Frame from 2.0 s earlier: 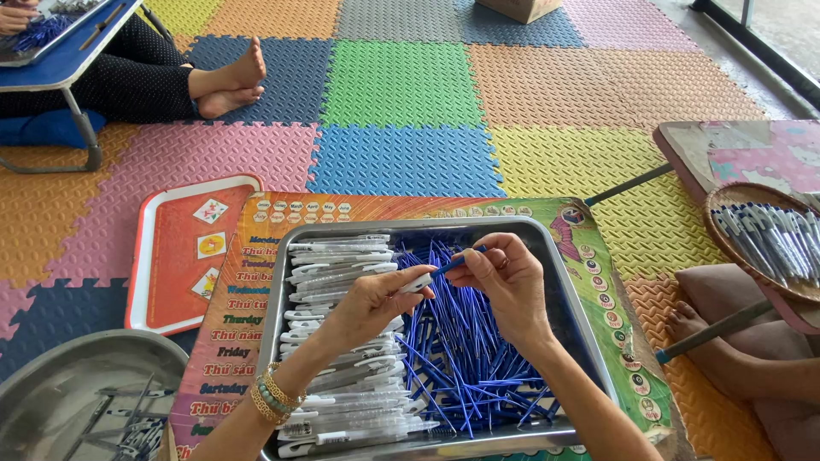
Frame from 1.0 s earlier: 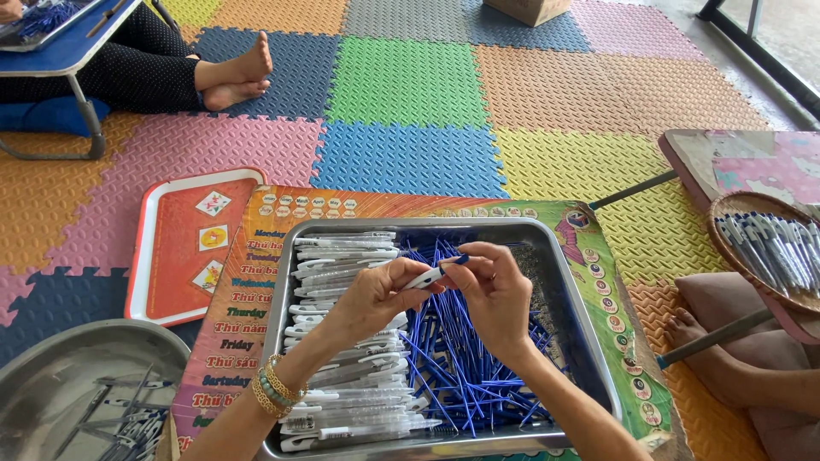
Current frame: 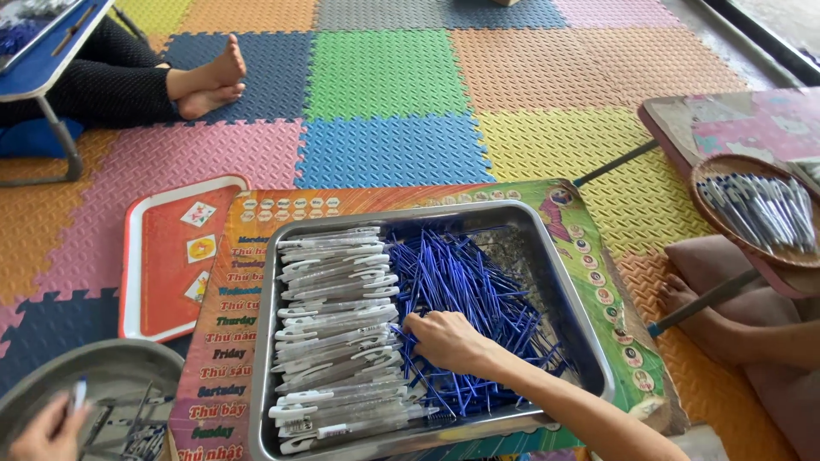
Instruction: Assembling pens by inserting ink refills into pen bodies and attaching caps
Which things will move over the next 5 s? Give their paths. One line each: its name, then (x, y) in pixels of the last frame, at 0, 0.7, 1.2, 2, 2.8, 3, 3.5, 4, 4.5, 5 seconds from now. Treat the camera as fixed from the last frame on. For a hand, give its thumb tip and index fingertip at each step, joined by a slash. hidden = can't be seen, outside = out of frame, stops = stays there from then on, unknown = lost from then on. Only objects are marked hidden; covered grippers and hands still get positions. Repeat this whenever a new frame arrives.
blue ink refill: hidden hidden hidden (516, 230) (513, 232) (488, 243) (461, 257) (461, 257) (468, 255) (446, 256)
clear pen barrel with white clip: hidden hidden hidden hidden hidden hidden hidden hidden (382, 268) (401, 275)
left hand: (93, 395)/(71, 378) (141, 347)/(119, 325) (350, 284)/(350, 253) (435, 264)/(439, 239) (426, 278)/(431, 260) (431, 281)/(438, 267) (402, 268)/(402, 246) (352, 275)/(358, 267) (373, 275)/(386, 261) (412, 282)/(416, 265)
right hand: (418, 345)/(412, 328) (496, 262)/(509, 263) (496, 262)/(506, 255) (496, 241)/(496, 233) (520, 209)/(478, 235) (495, 223)/(461, 248) (457, 247)/(434, 257) (451, 250)/(437, 256) (457, 248)/(438, 253) (424, 261)/(410, 238)

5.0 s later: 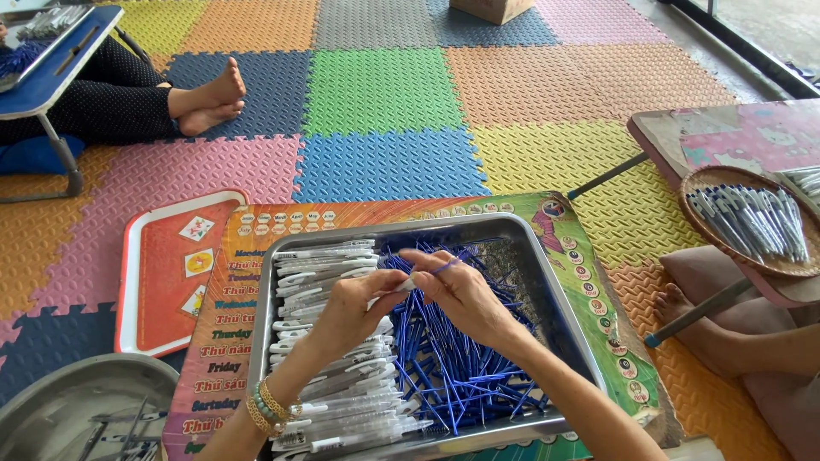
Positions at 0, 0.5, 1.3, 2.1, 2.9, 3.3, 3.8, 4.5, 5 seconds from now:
clear pen barrel with white clip: (395, 288) (373, 278) (381, 277) (377, 278) (394, 298) (397, 299) (397, 299) (398, 296) (400, 293)
blue pen plunger cap: hidden hidden hidden (430, 271) (434, 280) (430, 285) (425, 287) (428, 283) (431, 276)
left hand: (406, 296)/(410, 279) (378, 282)/(377, 258) (384, 292)/(388, 271) (381, 292)/(389, 293) (397, 313)/(405, 289) stops
right hand: (417, 274)/(403, 252) (424, 334)/(416, 339) (407, 337)/(407, 329) (463, 268)/(453, 265) (447, 272)/(441, 263) (443, 279)/(438, 272) (438, 281)/(430, 275) (441, 274)/(439, 272) (428, 276)/(433, 267)

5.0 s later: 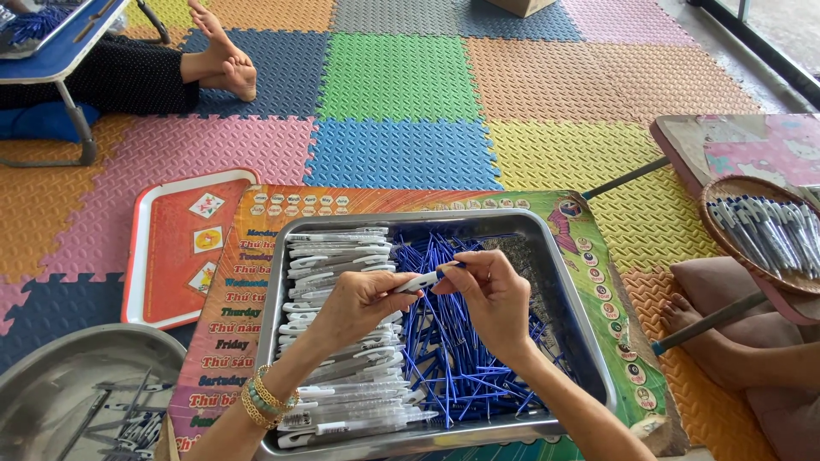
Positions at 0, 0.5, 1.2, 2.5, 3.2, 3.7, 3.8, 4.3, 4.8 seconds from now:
clear pen barrel with white clip: (415, 283) (421, 279) (265, 265) hidden hidden hidden hidden hidden hidden
blue ink refill: hidden hidden hidden hidden (518, 274) (493, 273) (493, 274) (478, 279) (488, 270)
left hand: (412, 300)/(420, 279) (414, 298)/(422, 273) (260, 280)/(261, 259) (444, 332)/(445, 324) (458, 300)/(465, 293) (451, 292)/(456, 277) (424, 285)/(427, 275) (371, 308)/(375, 306) (402, 297)/(413, 290)
right hand: (446, 268)/(451, 259) (457, 266)/(451, 260) (445, 294)/(441, 292) (491, 289)/(492, 294) (522, 278)/(526, 269) (487, 274)/(484, 271) (492, 271)/(492, 268) (469, 282)/(473, 276) (479, 273)/(481, 267)

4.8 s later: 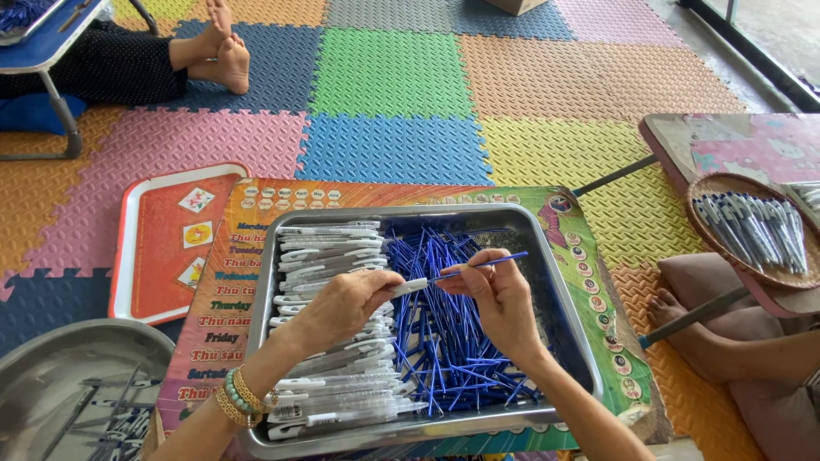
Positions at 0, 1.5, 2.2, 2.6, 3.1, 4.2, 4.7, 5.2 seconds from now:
clear pen barrel with white clip: (400, 289) (407, 264) (417, 267) (420, 271) (428, 284) (433, 280) (442, 279) (446, 285)
blue pen plunger cap: hidden (466, 256) (477, 259) (484, 260) (475, 271) (465, 274) (473, 272) (485, 277)
left hand: (393, 293)/(405, 286) (408, 278)/(419, 256) (426, 285)/(429, 277) (419, 284)/(428, 275) (423, 293)/(435, 275) (428, 291)/(437, 271) (435, 293)/(446, 272) (437, 295)/(451, 275)
right hand: (470, 269)/(473, 264) (483, 244)/(463, 241) (437, 292)/(441, 271) (495, 262)/(489, 254) (472, 273)/(465, 265) (457, 277)/(459, 266) (476, 269)/(471, 266) (479, 276)/(476, 271)

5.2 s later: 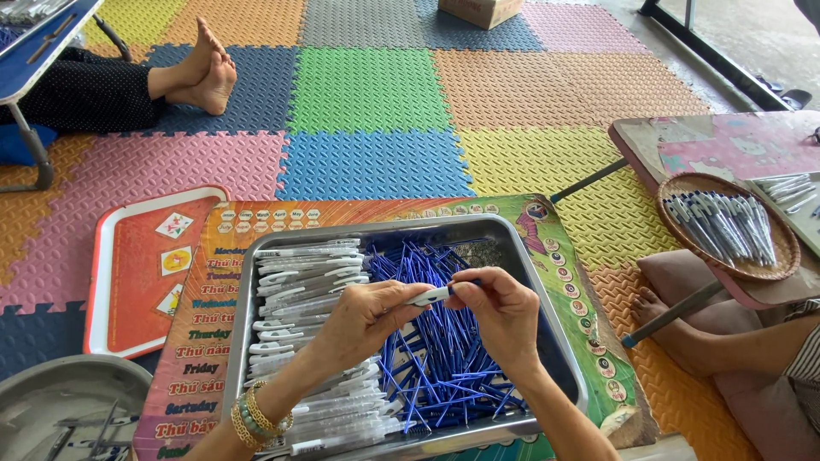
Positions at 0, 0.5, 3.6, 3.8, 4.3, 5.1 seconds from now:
blue ink refill: hidden hidden hidden hidden (472, 294) (498, 287)
left hand: (418, 307)/(430, 286) (405, 311)/(423, 284) (118, 314)/(129, 309) (235, 325)/(235, 304) (433, 324)/(437, 295) (437, 313)/(446, 302)
right hand: (457, 286)/(455, 281) (487, 275)/(480, 271) (480, 286)/(490, 285) (482, 283)/(493, 283) (457, 302)/(466, 303) (524, 273)/(491, 281)

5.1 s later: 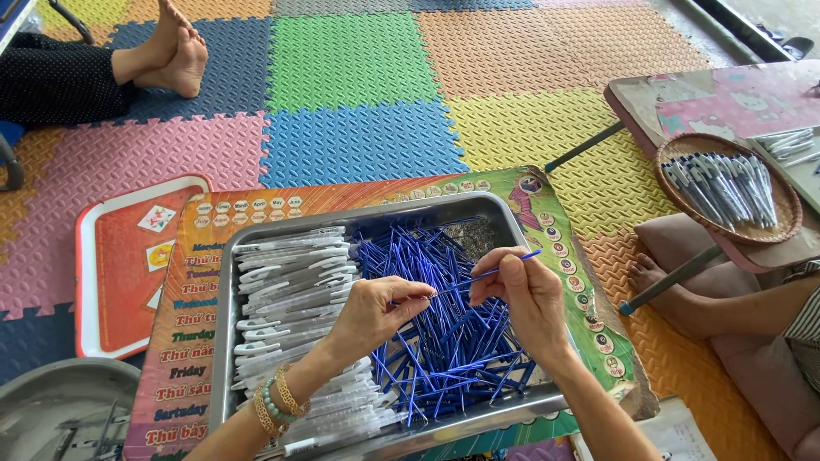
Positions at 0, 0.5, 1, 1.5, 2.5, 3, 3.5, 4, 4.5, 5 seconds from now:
blue ink refill: (487, 274) (468, 281) (457, 290) (460, 303) (470, 273) hidden hidden hidden hidden hidden
clear pen barrel with white clip: hidden hidden hidden (307, 272) (382, 302) (365, 302) (370, 293) (374, 289) (378, 294) (380, 301)
blue pen plunger cap: hidden hidden hidden hidden hidden hidden hidden (455, 255) (422, 268) (421, 273)
left hand: (426, 302)/(435, 290) (424, 306)/(429, 292) (327, 325)/(329, 299) (284, 255)/(269, 238) (349, 320)/(353, 313) (375, 316)/(379, 290) (377, 307)/(382, 277) (382, 305)/(386, 279) (385, 310)/(392, 274) (388, 320)/(402, 288)
right hand: (513, 258)/(480, 267) (475, 273)/(450, 281) (463, 281)/(444, 288) (456, 304)/(436, 295) (456, 278)/(427, 278) (449, 262)/(449, 257) (457, 268)/(456, 258) (453, 269)/(451, 263) (442, 253)/(434, 248) (427, 273)/(413, 261)

